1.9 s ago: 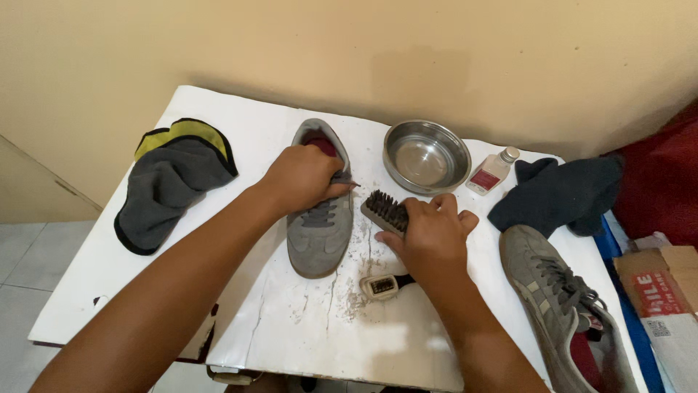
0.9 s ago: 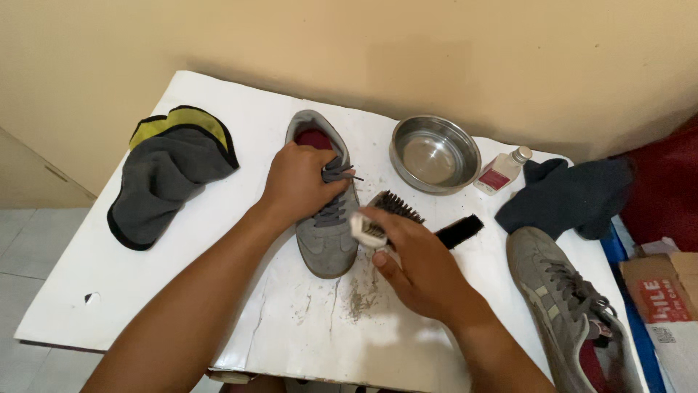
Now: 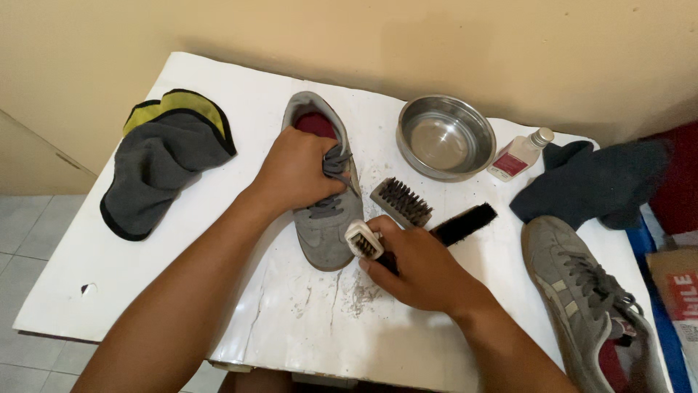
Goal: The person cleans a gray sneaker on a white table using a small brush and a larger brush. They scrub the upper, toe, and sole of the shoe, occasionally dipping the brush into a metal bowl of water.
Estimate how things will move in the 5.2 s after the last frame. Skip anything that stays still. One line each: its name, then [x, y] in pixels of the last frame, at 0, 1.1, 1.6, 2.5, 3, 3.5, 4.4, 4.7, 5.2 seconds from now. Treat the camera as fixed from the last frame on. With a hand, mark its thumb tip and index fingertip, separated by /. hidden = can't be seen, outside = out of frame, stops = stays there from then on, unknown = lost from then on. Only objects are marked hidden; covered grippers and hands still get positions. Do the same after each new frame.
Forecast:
gray sneaker with red insole: [325, 183] [317, 163] stops
left hand: [343, 179]/[328, 172] [353, 218]/[322, 126] [348, 212]/[323, 131] [344, 211]/[322, 135] stops
right hand: [365, 263]/[364, 234] [367, 240]/[365, 203] [361, 233]/[366, 205] [360, 237]/[356, 205] [362, 228]/[359, 197] [363, 227]/[359, 193] stops

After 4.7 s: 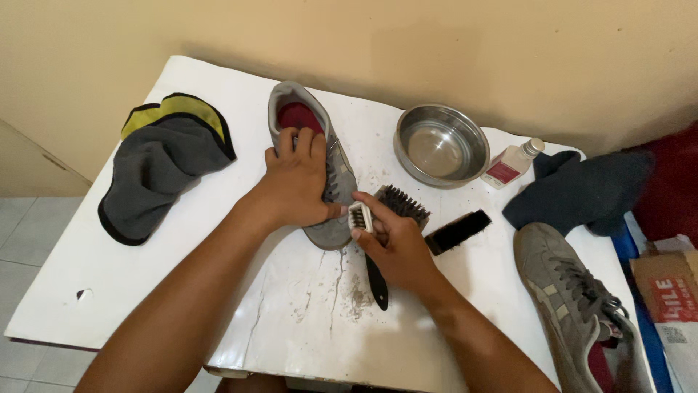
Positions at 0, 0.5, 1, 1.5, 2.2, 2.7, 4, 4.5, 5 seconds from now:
small white-headed brush with black handle: [369, 243] [369, 245] [367, 249] [368, 247] [368, 249] [368, 243] [368, 248] [419, 210] [423, 220]
left hand: [343, 212]/[321, 142] [342, 213]/[320, 143] [341, 213]/[319, 142] [343, 214]/[320, 142] [345, 212]/[317, 143] [340, 210]/[316, 139] [342, 210]/[315, 138] [342, 217]/[319, 145] [358, 236]/[327, 133]
right hand: [361, 231]/[356, 194] [359, 235]/[356, 196] [356, 243]/[347, 204] [356, 240]/[350, 199] [357, 242]/[349, 203] [358, 233]/[354, 196] [357, 240]/[347, 203] [416, 199]/[415, 167] [404, 217]/[392, 183]

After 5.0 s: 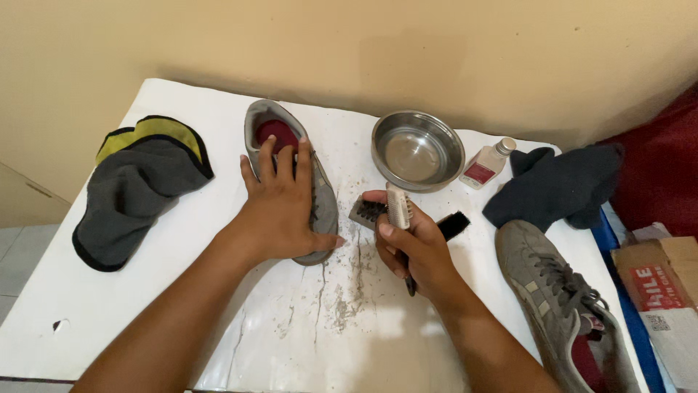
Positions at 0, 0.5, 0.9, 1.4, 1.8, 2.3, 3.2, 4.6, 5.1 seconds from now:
gray sneaker with red insole: [294, 183] [295, 184] [291, 168] [291, 168] [291, 168] [291, 168] [294, 188] stops
small white-headed brush with black handle: [401, 227] [402, 228] [381, 260] [376, 258] [380, 250] [386, 238] [360, 232] [359, 241] [361, 265]
left hand: [339, 247]/[302, 146] [336, 222]/[303, 140] [374, 240]/[374, 232] [373, 244]/[363, 249] [370, 225]/[374, 238] [367, 227]/[360, 218] [318, 168]/[296, 173] [322, 232]/[292, 169] [330, 202]/[296, 172]
right hand: [381, 225]/[369, 192] [388, 238]/[369, 197] [378, 276]/[349, 247] [370, 268]/[342, 235] [381, 267]/[349, 228] [381, 256]/[355, 218] [332, 243]/[358, 227] [350, 253]/[339, 211] [345, 262]/[340, 225]

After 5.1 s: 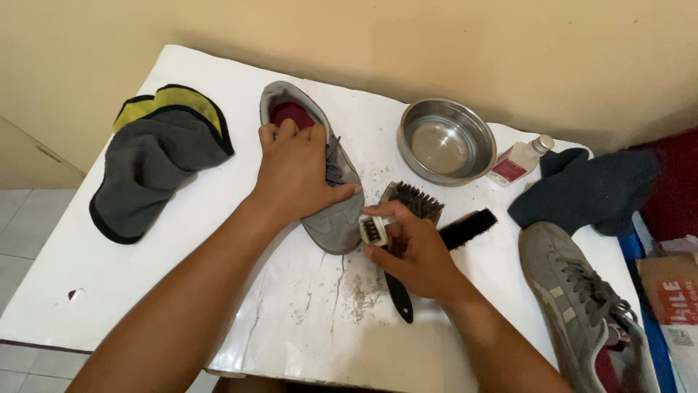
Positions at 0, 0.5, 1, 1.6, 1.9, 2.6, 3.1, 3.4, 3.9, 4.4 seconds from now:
right hand: [366, 251]/[364, 212] [368, 248]/[365, 213] [364, 251]/[359, 216] [369, 239]/[366, 204] [368, 241]/[366, 207] [364, 245]/[362, 209] [364, 260]/[355, 229] [365, 243]/[362, 206] [367, 243]/[364, 208] [360, 254]/[351, 220]

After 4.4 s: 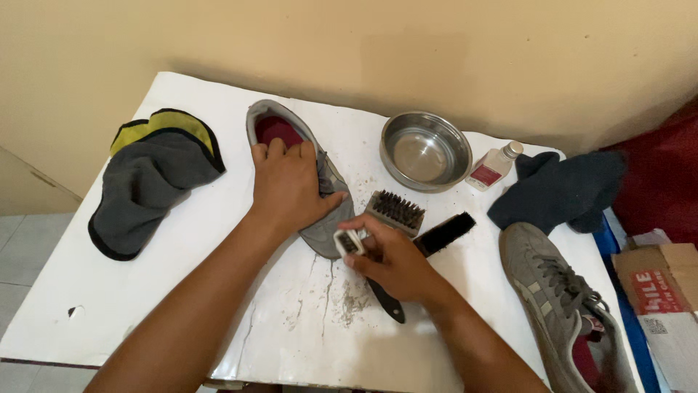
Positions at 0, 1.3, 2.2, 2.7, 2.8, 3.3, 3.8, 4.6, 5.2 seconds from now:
small white-headed brush with black handle: [364, 265] [364, 256] [361, 260] [368, 267] [368, 255] [365, 263] [398, 217] [380, 225] [376, 223]
right hand: [347, 261]/[338, 229] [355, 244]/[355, 216] [350, 248]/[346, 220] [353, 259]/[343, 230] [360, 243]/[357, 214] [349, 255]/[342, 224] [394, 215]/[387, 183] [365, 229]/[372, 228] [356, 229]/[373, 223]

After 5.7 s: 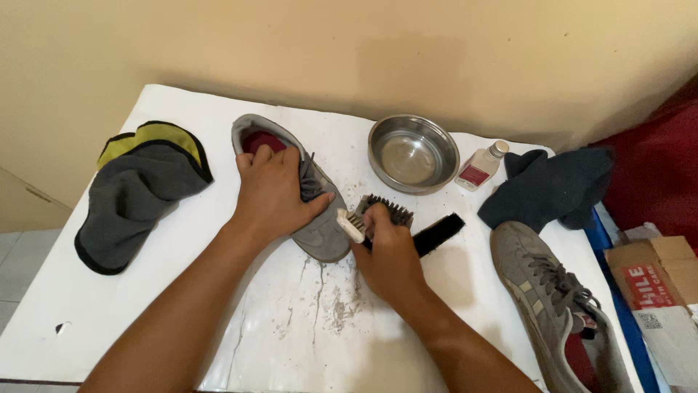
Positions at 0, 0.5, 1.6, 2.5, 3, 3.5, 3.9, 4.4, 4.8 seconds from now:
gray sneaker with red insole: [296, 189] [297, 191] [281, 215] [284, 202] [294, 139] [317, 157] [310, 162] [304, 159] [298, 153]
small white-headed brush with black handle: [357, 233] [354, 229] [364, 234] [396, 217] [360, 284] stops
long black-bristled brush: [437, 234] [437, 234] [437, 234] [437, 234] [437, 234] [429, 242] [462, 203] [436, 203] [396, 235]
left hand: [328, 199]/[297, 173] [324, 240]/[299, 170] [312, 207]/[298, 214] [306, 189]/[299, 196] [249, 125]/[286, 118] [260, 151]/[300, 134] [269, 154]/[304, 139] [269, 151]/[299, 136] [248, 142]/[284, 124]
right hand: [353, 241]/[368, 229] [353, 235]/[345, 202] [366, 246]/[355, 204] [399, 232]/[406, 180] [359, 253]/[355, 231] [454, 246]/[429, 220] [452, 222]/[473, 195] [421, 202]/[428, 182] [387, 260]/[396, 215]

